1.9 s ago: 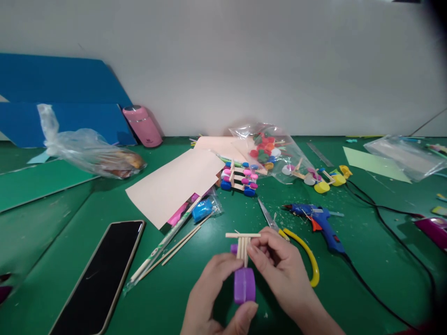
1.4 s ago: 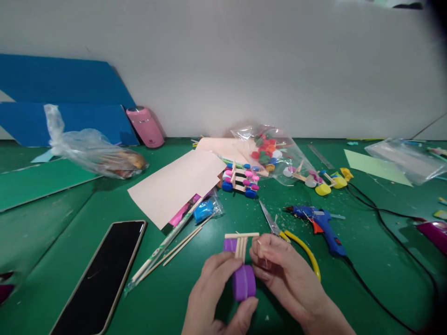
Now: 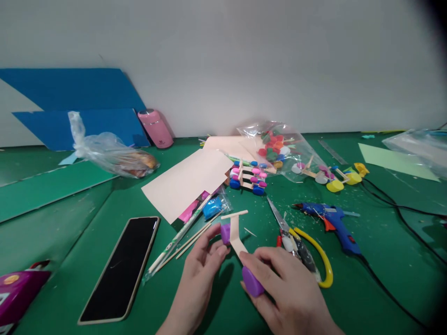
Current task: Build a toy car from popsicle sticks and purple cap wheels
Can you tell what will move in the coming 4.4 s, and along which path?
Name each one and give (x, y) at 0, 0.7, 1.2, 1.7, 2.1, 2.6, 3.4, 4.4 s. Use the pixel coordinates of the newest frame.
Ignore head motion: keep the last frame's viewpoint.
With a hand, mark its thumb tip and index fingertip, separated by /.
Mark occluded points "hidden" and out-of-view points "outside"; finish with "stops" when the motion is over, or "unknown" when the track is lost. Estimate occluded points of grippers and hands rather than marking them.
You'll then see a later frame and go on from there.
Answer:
stick toy car with purple cap wheels: (240, 251) (233, 258) (234, 262) (240, 256) (243, 248) (237, 259) (226, 256) (218, 258)
left hand: (224, 244)/(221, 225) (232, 239)/(230, 226) (233, 240)/(232, 227) (226, 240)/(231, 226) (222, 238)/(218, 221) (245, 257)/(246, 249) (227, 239)/(231, 246) (218, 243)/(223, 249)
right hand: (256, 280)/(239, 257) (249, 288)/(225, 265) (265, 254)/(256, 232) (247, 291)/(243, 243) (263, 265)/(250, 254) (249, 291)/(238, 266) (309, 258)/(307, 238) (303, 252)/(302, 240)

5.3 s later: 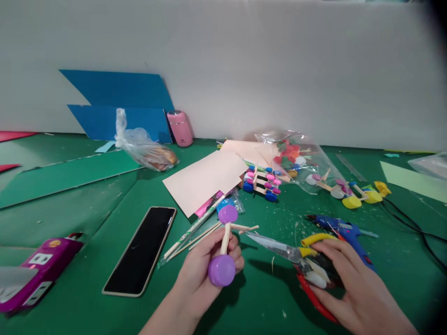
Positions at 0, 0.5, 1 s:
stick toy car with purple cap wheels: (226, 244) (230, 241) (239, 245)
scissors with red and yellow handles: (304, 262) (289, 278) hidden
left hand: (229, 228)/(231, 240) (228, 233)/(232, 233) (239, 247)/(239, 239)
right hand: (313, 278)/(312, 249) (289, 311)/(280, 271) unknown

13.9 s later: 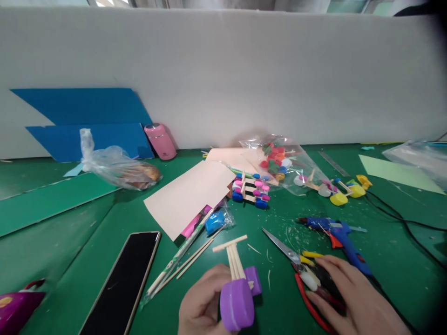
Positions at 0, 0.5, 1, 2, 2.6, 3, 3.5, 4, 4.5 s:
stick toy car with purple cap wheels: (239, 284) (256, 307) (240, 280) (236, 273) (250, 273) (266, 314) (253, 303) (245, 290) (250, 298)
left hand: (249, 304)/(250, 288) (262, 333)/(259, 315) (234, 262)/(246, 265) (240, 264)/(244, 261) (237, 268)/(241, 264) (245, 289)/(249, 273) (239, 270)/(252, 275) (226, 258)/(242, 272) (251, 275)/(253, 273)
right hand: (314, 290)/(311, 263) (267, 279)/(252, 259) (257, 245)/(250, 249) (251, 246)/(243, 226) (250, 229)/(245, 236) (247, 262)/(243, 269) (287, 252)/(276, 240) (327, 290)/(317, 267) (327, 292)/(316, 271)

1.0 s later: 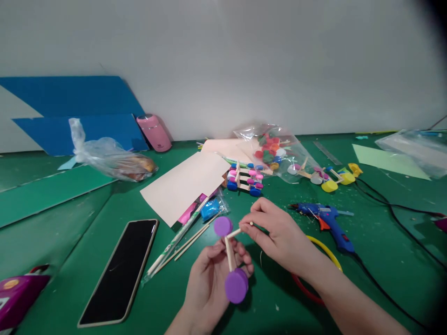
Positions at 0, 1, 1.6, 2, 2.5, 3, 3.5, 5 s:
stick toy car with purple cap wheels: (231, 257) (229, 252) (241, 251) (253, 283) (243, 275) (235, 266) (240, 272) (242, 276)
left hand: (226, 242)/(237, 244) (232, 245)/(237, 243) (230, 248)/(233, 245) (235, 264)/(239, 251) (230, 249)/(242, 253) (219, 239)/(234, 251) (241, 253)/(243, 251) (241, 260)/(249, 262)
right hand: (247, 226)/(241, 230) (243, 228)/(235, 211) (242, 213)/(237, 220) (237, 240)/(234, 247) (275, 232)/(266, 222) (313, 266)/(305, 247) (313, 268)/(304, 250) (313, 272)/(303, 246)

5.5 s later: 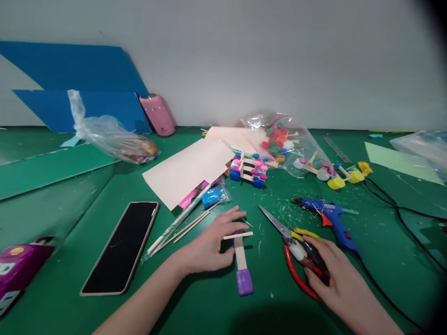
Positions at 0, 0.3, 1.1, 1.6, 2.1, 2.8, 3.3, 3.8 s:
stick toy car with purple cap wheels: (241, 259) (242, 260) (245, 271) (253, 265) (250, 260) (252, 260) (243, 257) (238, 236)
left hand: (232, 250)/(254, 231) (239, 250)/(245, 232) (247, 243)/(251, 249) (241, 250)/(248, 242) (236, 257)/(254, 238) (231, 262)/(247, 239) (252, 239)/(250, 223) (239, 231)/(229, 206)
right hand: (311, 267)/(302, 241) (311, 265)/(303, 240) (245, 238)/(243, 233) (248, 224)/(250, 234) (249, 220)/(252, 232) (254, 220)/(254, 229) (263, 237)/(258, 228) (332, 230)/(340, 218)

